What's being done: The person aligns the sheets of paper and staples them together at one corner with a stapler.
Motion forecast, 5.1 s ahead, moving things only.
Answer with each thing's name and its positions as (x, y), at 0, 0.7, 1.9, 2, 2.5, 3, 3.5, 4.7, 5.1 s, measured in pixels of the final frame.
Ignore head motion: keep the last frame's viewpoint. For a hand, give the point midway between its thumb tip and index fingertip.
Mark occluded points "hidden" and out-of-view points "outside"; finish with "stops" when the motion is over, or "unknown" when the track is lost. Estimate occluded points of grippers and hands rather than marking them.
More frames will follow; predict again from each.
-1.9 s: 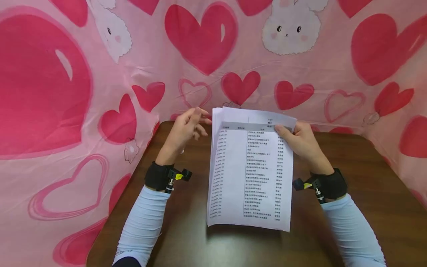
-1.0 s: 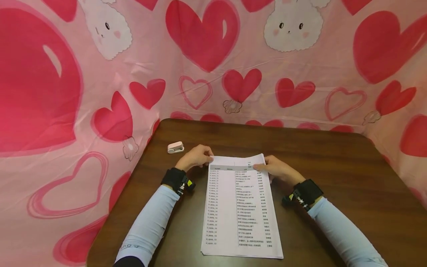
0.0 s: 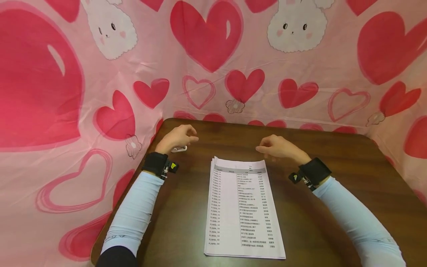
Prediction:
stack of printed paper sheets: (242, 205) (242, 205) (242, 205) (242, 205) (242, 205) (242, 205) (242, 205) (237, 209) (228, 213)
small pink stapler: (179, 148) (180, 146) (201, 153) (204, 151) (220, 153) stops
left hand: (193, 138) (174, 147) (194, 153) (197, 151) (218, 147) (218, 148) (209, 146) (208, 164) (209, 163)
right hand: (256, 153) (203, 146) (203, 153) (206, 152) (222, 152) (217, 153) (224, 158) (220, 166) (219, 167)

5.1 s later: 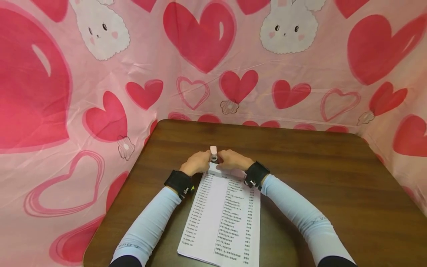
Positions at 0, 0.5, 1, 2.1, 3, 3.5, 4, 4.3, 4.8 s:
stack of printed paper sheets: (225, 212) (223, 213) (244, 207) (247, 198) (246, 192) stops
left hand: (205, 163) (205, 166) (210, 166) (208, 160) (206, 156) (206, 143) (211, 150) stops
right hand: (215, 167) (215, 169) (220, 164) (220, 158) (218, 154) (216, 149) (214, 151) stops

